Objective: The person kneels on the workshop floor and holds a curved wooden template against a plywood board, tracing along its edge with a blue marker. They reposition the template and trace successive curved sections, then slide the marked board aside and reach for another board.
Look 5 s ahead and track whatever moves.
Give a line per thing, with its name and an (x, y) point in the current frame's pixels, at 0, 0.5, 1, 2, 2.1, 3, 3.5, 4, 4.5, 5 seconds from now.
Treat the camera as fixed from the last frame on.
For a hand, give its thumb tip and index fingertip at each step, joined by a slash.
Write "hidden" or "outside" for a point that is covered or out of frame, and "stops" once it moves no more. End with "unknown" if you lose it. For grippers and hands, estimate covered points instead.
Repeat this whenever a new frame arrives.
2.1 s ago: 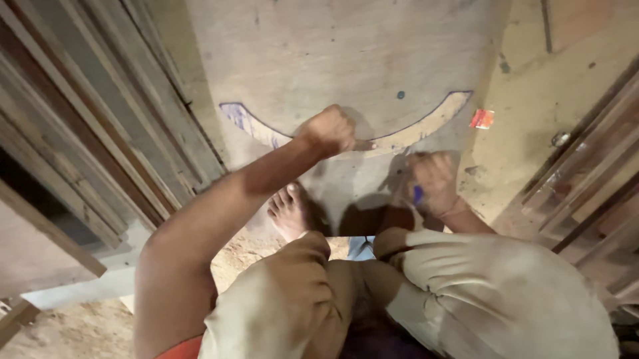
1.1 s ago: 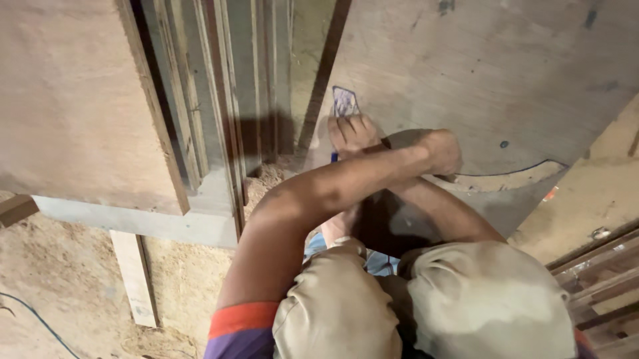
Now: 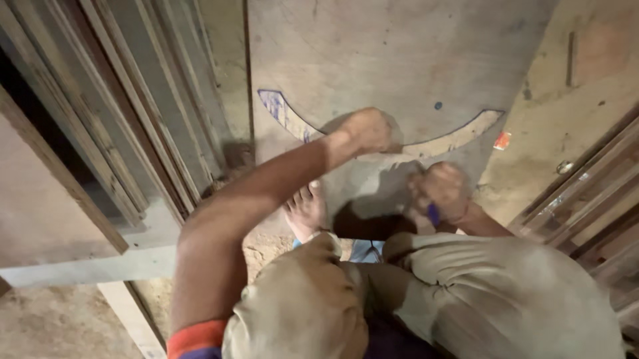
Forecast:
curved wooden template: (377, 155) (368, 151) (370, 146) (370, 147) (370, 147) (370, 147) (371, 148) (370, 145) (367, 176) (373, 173)
blue marker pen: (431, 209) (469, 138) (466, 133) (461, 142) (454, 183) (459, 228) (468, 138) (469, 134) (463, 164) (475, 157)
left hand: (386, 144)/(386, 144) (354, 196)/(365, 175) (350, 205)/(348, 196) (305, 132)/(290, 106) (304, 134)/(292, 107) (295, 143)/(271, 117) (286, 113)/(253, 87) (281, 111)/(263, 86) (294, 149)/(268, 122) (302, 146)/(275, 118)
right hand: (417, 187)/(416, 183) (451, 132)/(462, 111) (449, 132)/(456, 108) (450, 132)/(468, 105) (426, 183)/(443, 154) (457, 214)/(481, 206) (451, 134)/(502, 115) (451, 133)/(496, 112) (446, 161)/(483, 144) (457, 156)/(491, 138)

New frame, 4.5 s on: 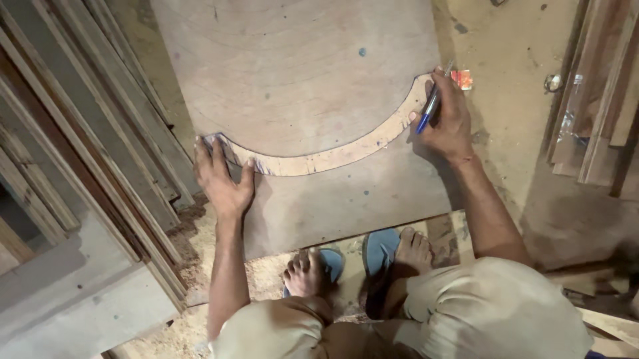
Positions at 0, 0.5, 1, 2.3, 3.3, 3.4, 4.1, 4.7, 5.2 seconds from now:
curved wooden template: (332, 159) (339, 155) (341, 154) (340, 154) (330, 157) (329, 157) (344, 151) (335, 154) (342, 154)
blue marker pen: (430, 107) (443, 99) (444, 96) (441, 97) (437, 98) (436, 99) (303, 94) (222, 102) (245, 117)
left hand: (251, 162)/(214, 139) (260, 157)/(222, 136) (260, 156)/(213, 132) (258, 158)/(215, 135) (369, 197)/(351, 155) (369, 197)/(350, 155) (368, 191)/(357, 150) (354, 194)/(347, 189) (362, 184)/(349, 178)
right hand: (413, 114)/(437, 74) (426, 109)/(447, 71) (424, 111)/(448, 76) (421, 116)/(447, 75) (416, 115)/(446, 69) (415, 115)/(446, 69) (280, 113)/(279, 108) (209, 122)/(211, 119) (229, 129)/(231, 125)

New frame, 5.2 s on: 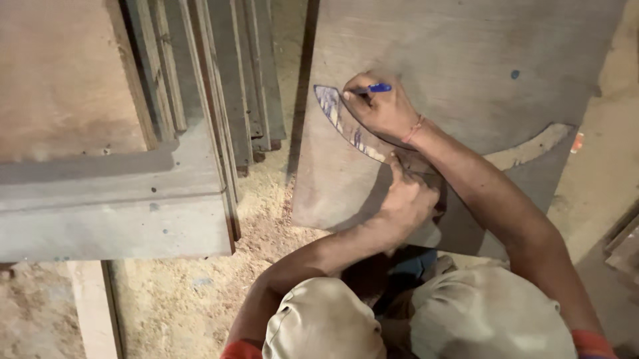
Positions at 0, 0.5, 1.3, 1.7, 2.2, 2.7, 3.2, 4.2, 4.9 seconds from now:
blue marker pen: (367, 90) (436, 147) (583, 110) (607, 108) outside (606, 157) (529, 195) hidden (316, 130)
left hand: (430, 200)/(419, 188) (437, 212)/(426, 178) (430, 215)/(441, 171) (431, 215)/(440, 171) (419, 206)/(439, 170) (417, 166)/(419, 173) (456, 175)/(441, 168) (452, 166)/(449, 162) (452, 165)/(445, 159)
right hand: (346, 94)/(348, 91) (421, 155)/(419, 149) (558, 128)/(558, 122) (572, 122)/(573, 117) (606, 128)/(607, 125) (584, 140)/(586, 138) (518, 183)/(523, 177) (331, 154)/(327, 132) (311, 122)/(309, 103)

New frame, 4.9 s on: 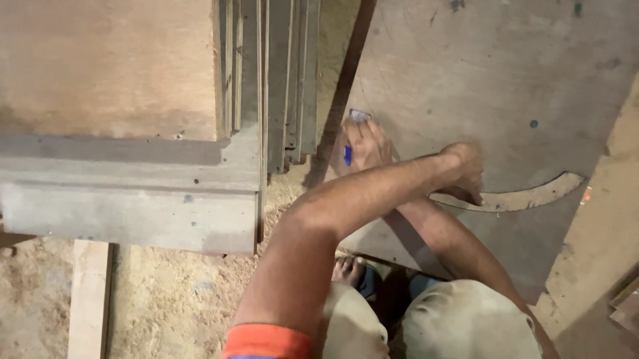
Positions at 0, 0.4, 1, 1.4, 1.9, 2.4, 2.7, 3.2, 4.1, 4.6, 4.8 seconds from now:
curved wooden template: (451, 197) (448, 194) (438, 196) (433, 217) (433, 233) (440, 231) (440, 231) (426, 229) (438, 230) (431, 230) (430, 230)
blue marker pen: (348, 150) (408, 225) (564, 210) (553, 234) (552, 250) (557, 245) (559, 249) stops
left hand: (469, 201)/(462, 195) (470, 197)/(458, 188) (375, 154)/(364, 120) (365, 174)/(351, 140) (359, 191)/(348, 157) (358, 194)/(340, 150) (359, 193)/(339, 148) (357, 195)/(340, 152) stops
right hand: (345, 142)/(345, 124) (397, 211)/(397, 204) (553, 199)/(590, 184) (539, 227)/(573, 212) (536, 237)/(572, 224) (539, 234)/(574, 221) (537, 233)/(571, 224) (538, 235)/(574, 224) (527, 236)/(569, 225) stops

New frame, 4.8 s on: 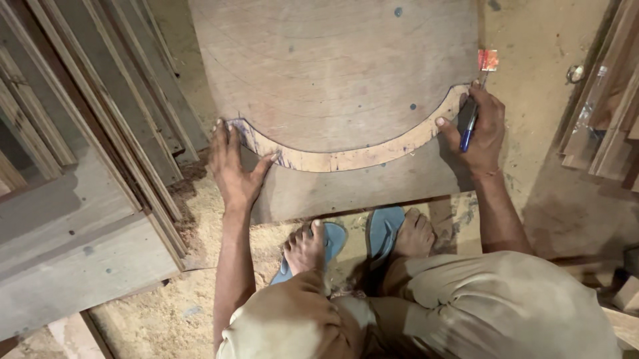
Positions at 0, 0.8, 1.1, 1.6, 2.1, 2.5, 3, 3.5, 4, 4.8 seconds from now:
curved wooden template: (351, 160) (351, 159) (352, 158) (360, 157) (359, 158) (365, 158) (361, 155) (357, 157) (353, 159) (358, 160)
blue marker pen: (470, 122) (473, 120) (475, 122) (477, 117) (273, 90) (250, 94) (269, 110) (316, 140) (412, 130) (497, 60)
left hand: (272, 156)/(233, 127) (312, 172)/(290, 147) (360, 198)/(352, 158) (366, 205)/(360, 156) (354, 186)/(363, 150) (343, 182)/(364, 154) (347, 182)/(352, 173) (356, 198)/(348, 181) (355, 204)/(357, 158) (352, 205)/(358, 158)
right hand: (439, 120)/(475, 89) (437, 120)/(477, 86) (437, 120)/(485, 84) (441, 117)/(482, 87) (252, 110)/(252, 107) (231, 112)/(230, 109) (249, 118)/(248, 114) (307, 153)/(302, 149) (403, 143)/(397, 137) (469, 80)/(469, 72)

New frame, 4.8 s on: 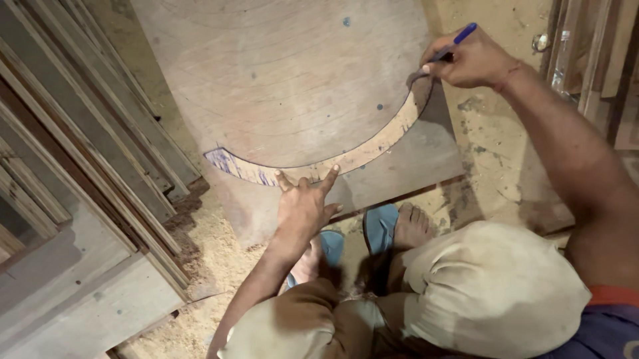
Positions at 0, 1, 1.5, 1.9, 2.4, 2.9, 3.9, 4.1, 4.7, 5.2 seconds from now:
curved wooden template: (337, 165) (339, 165) (339, 165) (340, 164) (346, 159) (348, 159) (332, 164) (331, 167) (342, 199) (345, 197)
blue marker pen: (449, 46) (476, 78) (463, 110) (379, 184) (290, 220) (221, 188) (434, 118) (427, 102) (439, 146) (442, 154)
left hand: (339, 210)/(337, 164) (303, 174)/(335, 165) (320, 152)/(352, 155) (347, 160)/(313, 157) (344, 151)/(348, 151) (344, 149)/(348, 148) (274, 166)/(250, 134) (263, 168)/(222, 143) (272, 204)/(240, 182) (277, 213)/(239, 186)
right hand: (427, 70)/(426, 62) (449, 78)/(450, 72) (438, 101)/(440, 95) (374, 175)/(368, 167) (285, 214)/(273, 205) (215, 180)/(200, 161) (420, 107)/(432, 84) (417, 94)/(433, 64) (425, 137)/(444, 113) (427, 140)/(448, 118)

